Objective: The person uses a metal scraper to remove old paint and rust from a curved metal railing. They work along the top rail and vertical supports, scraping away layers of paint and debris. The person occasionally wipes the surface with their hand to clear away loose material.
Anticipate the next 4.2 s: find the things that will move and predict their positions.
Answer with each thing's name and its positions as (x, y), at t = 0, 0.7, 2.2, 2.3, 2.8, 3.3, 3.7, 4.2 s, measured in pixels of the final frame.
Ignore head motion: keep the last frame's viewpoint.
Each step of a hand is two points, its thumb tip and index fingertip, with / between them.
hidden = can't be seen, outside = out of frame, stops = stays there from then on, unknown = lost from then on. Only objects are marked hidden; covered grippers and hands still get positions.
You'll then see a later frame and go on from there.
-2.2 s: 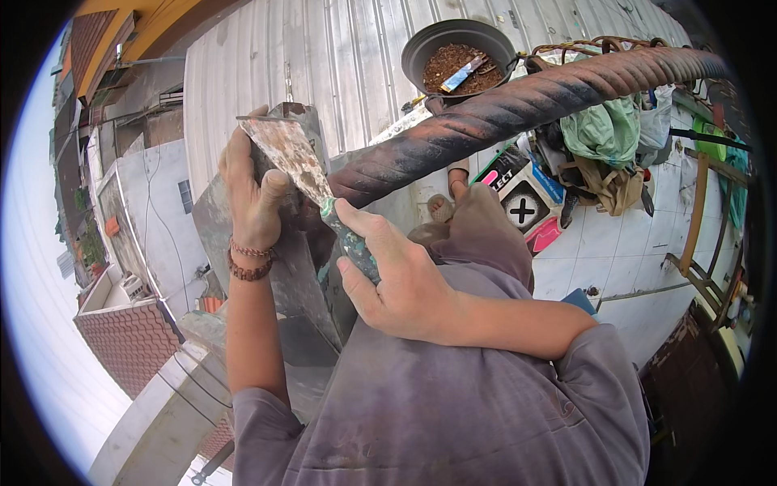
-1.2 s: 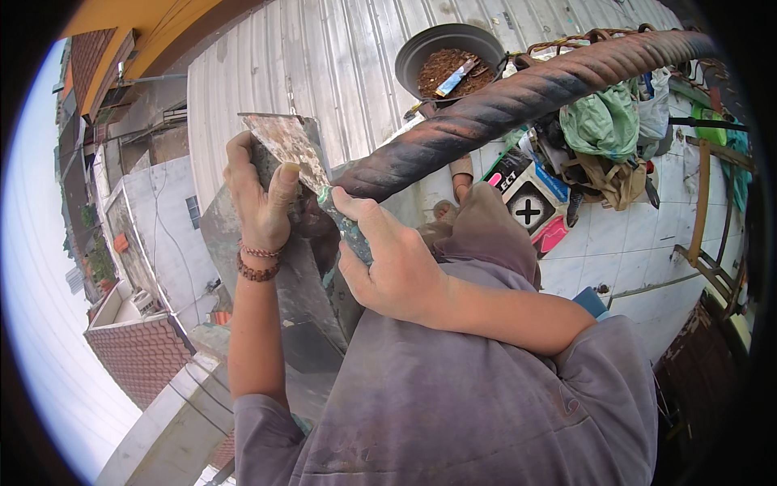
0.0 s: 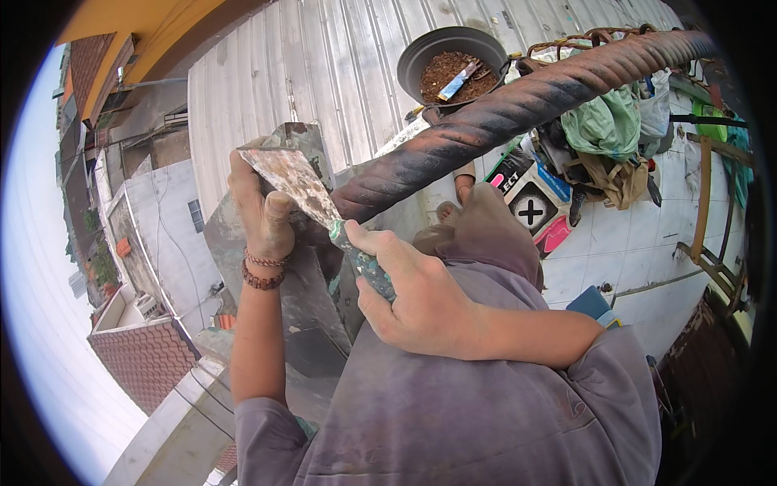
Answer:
metal paint scraper with green handle: (330, 222) (328, 198) (390, 184) (389, 192) (535, 229) hidden (408, 41) (352, 92)
left hand: (280, 195)/(268, 147) (285, 183)/(267, 149) (287, 147)/(278, 140) (286, 146)/(277, 139) (292, 146)/(287, 141) (298, 120)/(289, 124) (267, 124)/(276, 138) (268, 148)/(270, 160)
right hand: (368, 283)/(357, 231) (355, 271)/(353, 212) (441, 206)/(434, 178) (444, 193)/(442, 163) (560, 247)/(549, 227) unknown

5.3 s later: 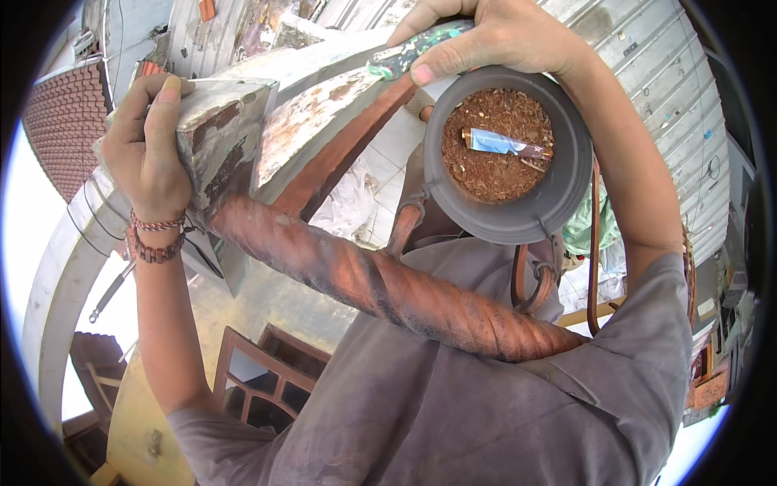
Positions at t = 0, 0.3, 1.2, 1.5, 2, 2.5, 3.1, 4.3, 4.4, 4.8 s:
metal paint scraper with green handle: (364, 77) (358, 75) (338, 88) (327, 97) (330, 118) (325, 117) (321, 117) (329, 111) (321, 132) (342, 105)
left hand: (165, 88)/(180, 86) (159, 97)/(180, 90) (166, 90)/(178, 87) (169, 89)/(181, 87) (176, 86)/(183, 84) (178, 86)/(183, 84) (170, 89)/(186, 83) (170, 88)/(183, 89) (168, 88)/(182, 88) (156, 106)/(177, 101)
right hand: (425, 72)/(401, 40) (423, 79)/(393, 46) (397, 71)/(383, 58) (377, 82)/(368, 77) (387, 111)/(379, 84) (378, 109)/(381, 84) (377, 111)/(374, 82) (390, 117)/(392, 84) (380, 130)/(380, 94) (397, 113)/(394, 86)

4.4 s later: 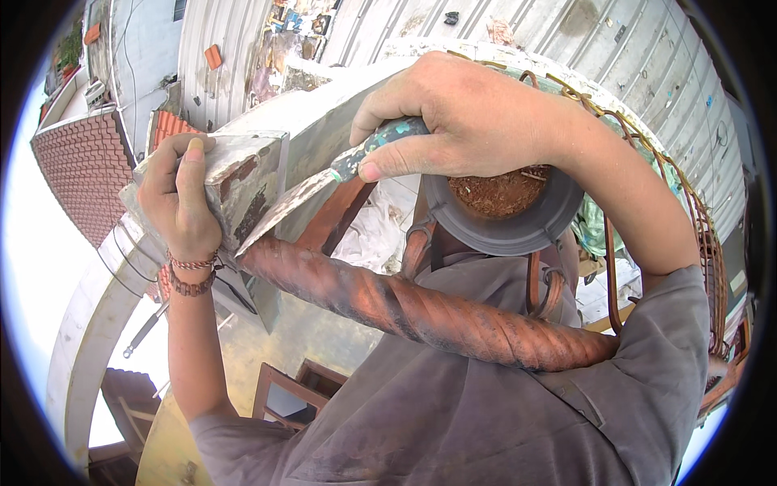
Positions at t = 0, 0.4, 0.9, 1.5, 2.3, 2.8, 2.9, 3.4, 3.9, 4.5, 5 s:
metal paint scraper with green handle: (330, 175) (345, 150) (345, 144) (340, 152) (357, 66) (375, 64) (389, 56) (354, 71) (416, 9) (360, 78) (359, 90)
left hand: (192, 145)/(204, 143) (183, 160)/(201, 155) (183, 167)/(198, 163) (177, 167)/(194, 160) (174, 171)/(190, 166) (180, 179)/(195, 170) (181, 168)/(193, 160) (181, 171)/(196, 165) (182, 169)/(195, 162) (178, 173)/(193, 168) (179, 174)/(193, 168)
right hand: (380, 168)/(378, 135) (392, 151)/(388, 126) (405, 144)/(414, 125) (395, 144)/(400, 119) (390, 53)/(386, 55) (407, 57)/(403, 47) (428, 55)/(411, 44) (402, 84)/(383, 53) (440, 25)/(459, 10) (379, 88)/(388, 82) (378, 102)/(388, 98)

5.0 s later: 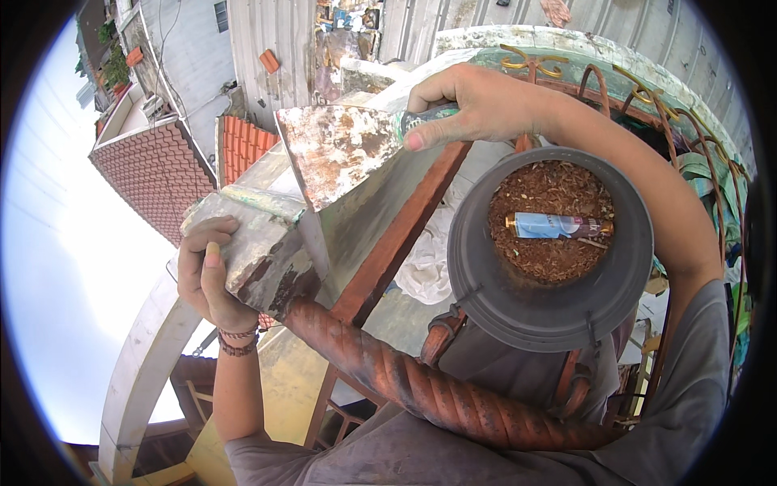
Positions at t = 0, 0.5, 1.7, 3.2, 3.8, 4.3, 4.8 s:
metal paint scraper with green handle: (388, 130) (422, 127) (368, 117) (354, 142) (358, 141) (363, 139) (370, 154)
right hand: (407, 150)/(427, 130) (435, 145)/(451, 112) (393, 113)/(363, 105) (396, 108)/(355, 116) (396, 123)/(367, 126) (401, 125)/(371, 125) (402, 141)/(375, 144)

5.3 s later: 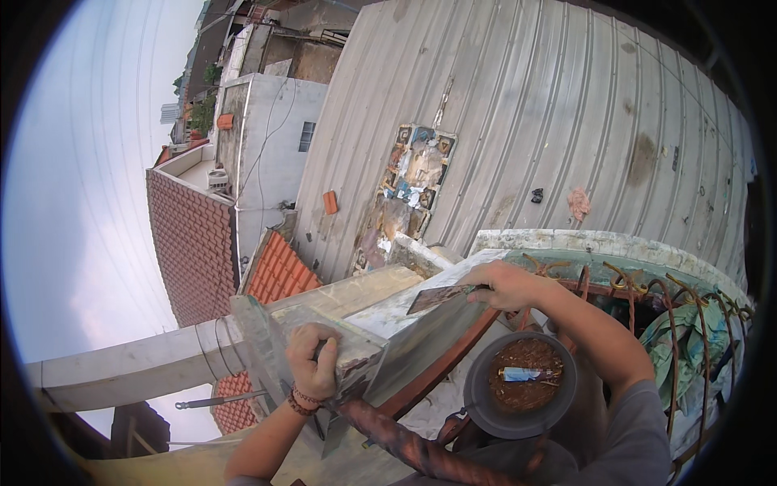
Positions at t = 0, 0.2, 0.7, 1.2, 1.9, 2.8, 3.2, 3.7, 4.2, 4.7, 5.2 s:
metal paint scraper with green handle: (456, 290) (450, 294) (439, 291) (450, 332) (433, 327) (422, 336) (428, 326) (423, 333) (421, 337) (433, 324) (439, 307)
left hand: (334, 342)/(333, 340) (335, 345)/(335, 342) (337, 348)/(335, 342) (331, 343)/(331, 336) (316, 337)/(325, 333) (311, 338)/(322, 332) (311, 338)/(321, 331) (311, 340)/(321, 333) (314, 338)/(321, 332) (311, 340)/(319, 333) (323, 336)/(330, 333)
right hand: (471, 301)/(456, 286) (463, 307)/(448, 293) (449, 303)/(445, 299) (471, 324)/(428, 335) (457, 327)/(428, 337) (446, 332)/(433, 344) (451, 327)/(445, 338) (450, 333)/(445, 337) (449, 334)/(442, 339) (448, 325)/(449, 309) (437, 310)/(449, 316)

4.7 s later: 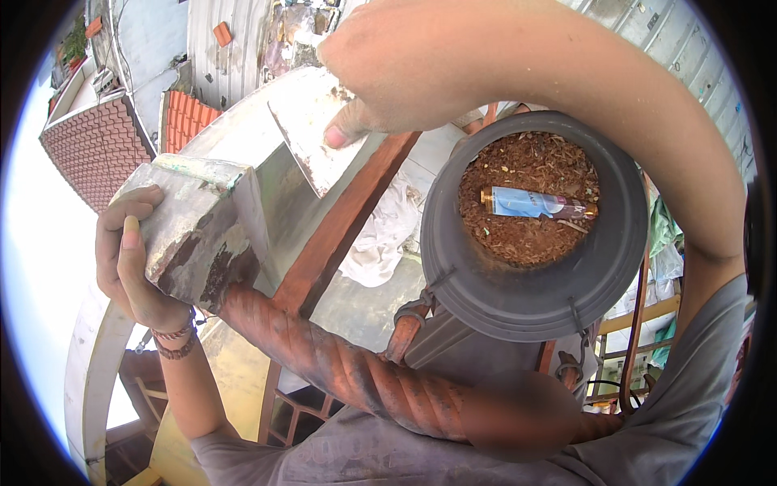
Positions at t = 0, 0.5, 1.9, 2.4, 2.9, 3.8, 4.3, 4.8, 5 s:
metal paint scraper with green handle: (334, 112) (332, 70) (346, 152) (336, 155) (349, 182) (327, 190) (336, 185) (329, 175) (335, 166)
left hand: (126, 230)/(147, 203) (140, 210)/(159, 194) (140, 177)/(154, 164) (150, 172)/(159, 158) (153, 180)/(163, 167) stops
right hand: (363, 108)/(361, 81) (326, 76)/(358, 85) (287, 144)/(297, 131) (297, 133)/(308, 140) (298, 157)/(319, 160) (284, 171)/(304, 170) (294, 164)/(301, 162) (285, 153)/(293, 154) (292, 148)/(295, 147)

